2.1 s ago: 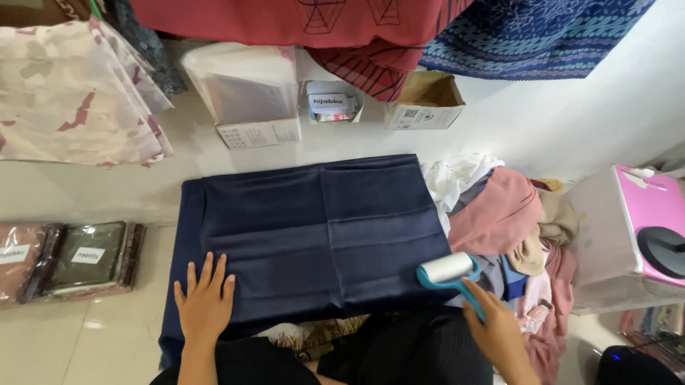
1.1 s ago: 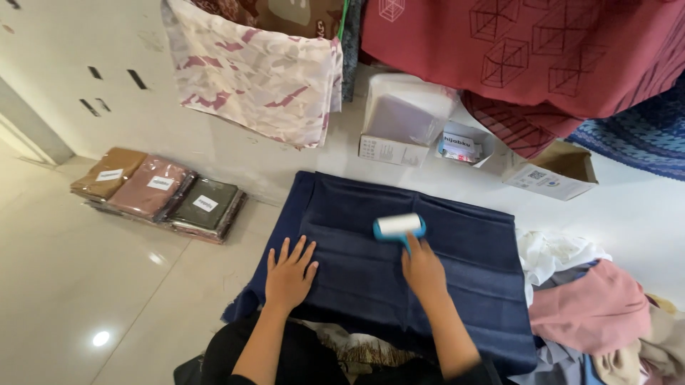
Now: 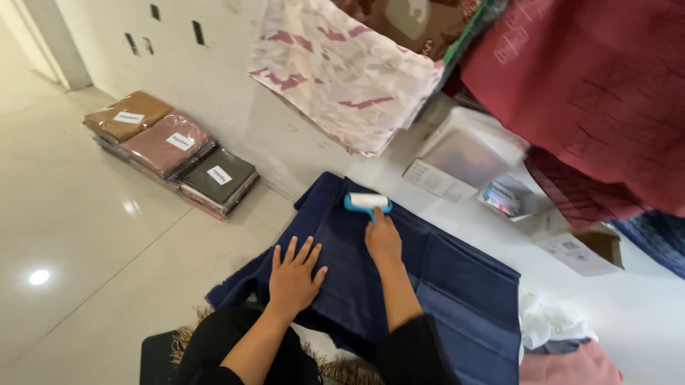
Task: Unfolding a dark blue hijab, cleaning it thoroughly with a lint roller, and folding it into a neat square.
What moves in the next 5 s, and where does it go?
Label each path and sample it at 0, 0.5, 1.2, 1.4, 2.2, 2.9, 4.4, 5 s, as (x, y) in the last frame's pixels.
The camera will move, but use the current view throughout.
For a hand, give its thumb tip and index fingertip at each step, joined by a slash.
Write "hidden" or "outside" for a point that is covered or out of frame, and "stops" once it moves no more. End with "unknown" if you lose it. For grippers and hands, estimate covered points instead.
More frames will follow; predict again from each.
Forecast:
dark blue hijab: (412, 283) (412, 283) (412, 283) (412, 283) (412, 283) (427, 297) (439, 274) (428, 292)
blue lint roller: (369, 206) (442, 356) (656, 245) (605, 232) (615, 263) stops
left hand: (325, 268)/(316, 243) (326, 268)/(317, 245) (323, 273)/(317, 245) (319, 268)/(314, 242) (328, 263)/(325, 241) (307, 312)/(288, 296) (332, 230)/(335, 219) (319, 279)/(315, 263)
right hand: (370, 227)/(377, 209) outside/(458, 359) (662, 287)/(670, 259) (620, 258)/(623, 240) (605, 337)/(606, 329) outside (549, 351)/(549, 349) (556, 364)/(558, 370)

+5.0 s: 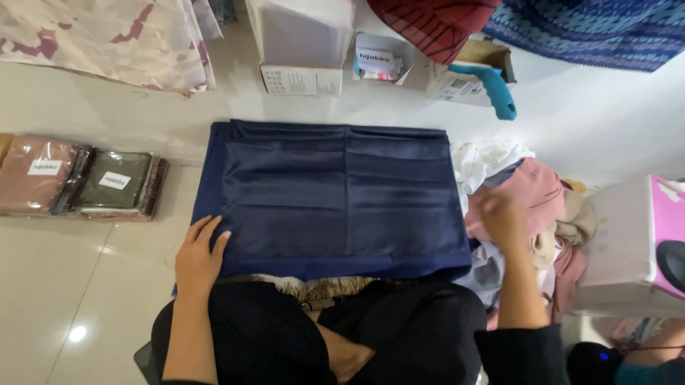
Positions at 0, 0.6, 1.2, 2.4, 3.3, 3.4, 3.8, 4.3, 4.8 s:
dark blue hijab: (345, 192) (345, 192) (345, 192) (345, 192) (345, 192) (345, 192) (345, 192) (342, 183) (345, 220)
blue lint roller: (488, 83) (481, 54) (252, 235) (468, 229) (477, 74) (484, 78) stops
left hand: (227, 234)/(218, 220) (216, 234)/(210, 223) (229, 224)/(227, 205) (231, 223)/(228, 202) (216, 232)/(210, 212) (214, 235)/(212, 219) (206, 272)/(211, 260) (203, 222)/(205, 220) (185, 240)/(190, 238)
right hand: (480, 195)/(484, 199) (500, 75)/(509, 55) (282, 234)/(261, 231) (502, 240)/(487, 225) (505, 62)/(495, 58) (525, 110)/(520, 86) (457, 263)/(450, 244) (445, 258)/(448, 239) (493, 257)/(490, 254)

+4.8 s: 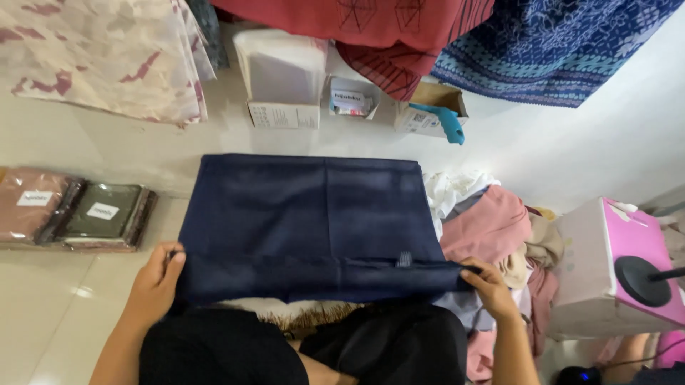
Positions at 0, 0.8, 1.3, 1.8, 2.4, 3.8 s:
left hand: (179, 252)/(183, 251) (218, 212)/(218, 212) (176, 271)/(180, 269) (217, 171)/(213, 174) stops
right hand: (461, 271)/(458, 268) (416, 224)/(416, 221) (467, 280)/(461, 272) (415, 186)/(419, 185) (419, 177)/(420, 184) (416, 184)/(416, 186)

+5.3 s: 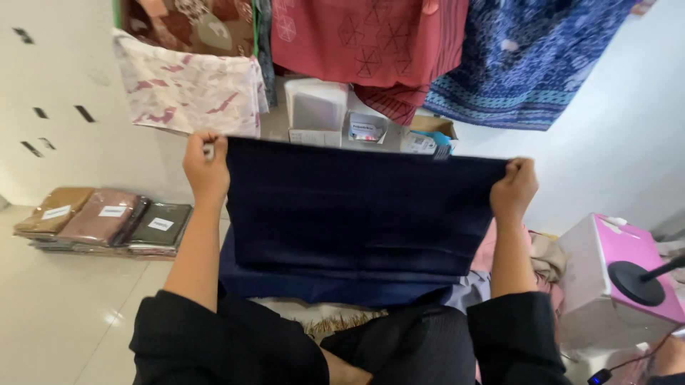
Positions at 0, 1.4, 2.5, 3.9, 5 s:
dark blue hijab: (362, 212) (358, 258) (345, 238) stops
blue lint roller: (437, 139) (437, 139) (437, 139) (453, 144) (327, 234)
left hand: (225, 138)/(220, 141) (241, 154)/(237, 156) (324, 207)/(322, 194) (263, 247)/(253, 232) (260, 243)/(251, 231)
right hand: (510, 166)/(507, 168) (483, 183)/(481, 184) (359, 210)/(363, 199) (454, 177)/(462, 156) (336, 250)/(334, 234)

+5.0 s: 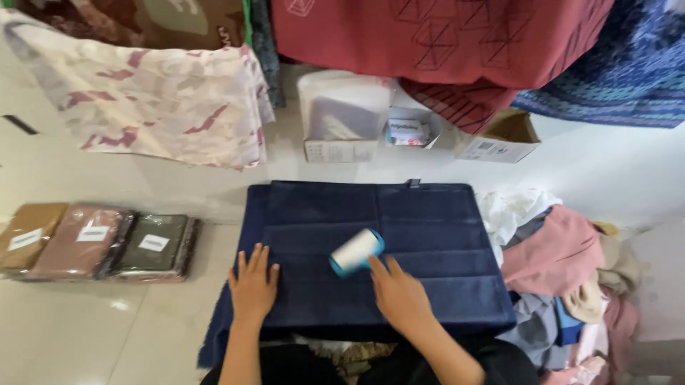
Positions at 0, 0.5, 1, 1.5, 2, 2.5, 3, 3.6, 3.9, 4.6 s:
blue lint roller: (361, 256) (335, 204) (392, 288) (376, 194) (451, 300) (418, 194) (489, 289) (465, 210) (503, 284) (511, 137)
left hand: (277, 263)/(265, 245) (303, 229)/(295, 212) stops
right hand: (373, 276)/(369, 255) (344, 228)/(342, 207) (408, 317)/(402, 292) (379, 219)/(383, 200) (465, 329)/(464, 300) (421, 216)/(424, 200) (498, 318)/(498, 295) (469, 232)/(473, 216) (510, 315)/(514, 289) (528, 146)/(524, 136)

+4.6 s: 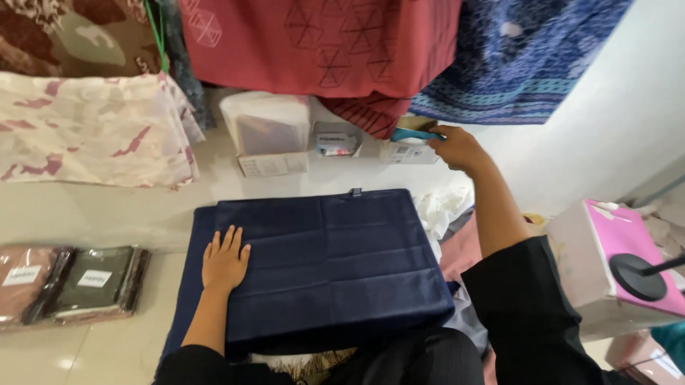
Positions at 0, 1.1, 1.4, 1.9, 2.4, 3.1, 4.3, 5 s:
dark blue hijab: (326, 267) (327, 273) (326, 260) (334, 287) (337, 292) (336, 291) (327, 251) (327, 253)
blue lint roller: (415, 135) (434, 144) stops
left hand: (248, 247)/(240, 231) (219, 216)/(210, 216) (211, 212)/(208, 212) (199, 323)/(199, 316) (204, 336)/(213, 323) (223, 270)/(223, 268) (219, 194)/(215, 195) (281, 215)/(271, 201)
right hand: (433, 141)/(431, 133) (411, 202)/(415, 201) (415, 195)/(418, 194) (453, 274)/(447, 273) (458, 299)/(449, 292) (422, 248)/(422, 243) (410, 173)/(412, 175) (352, 212)/(360, 193)

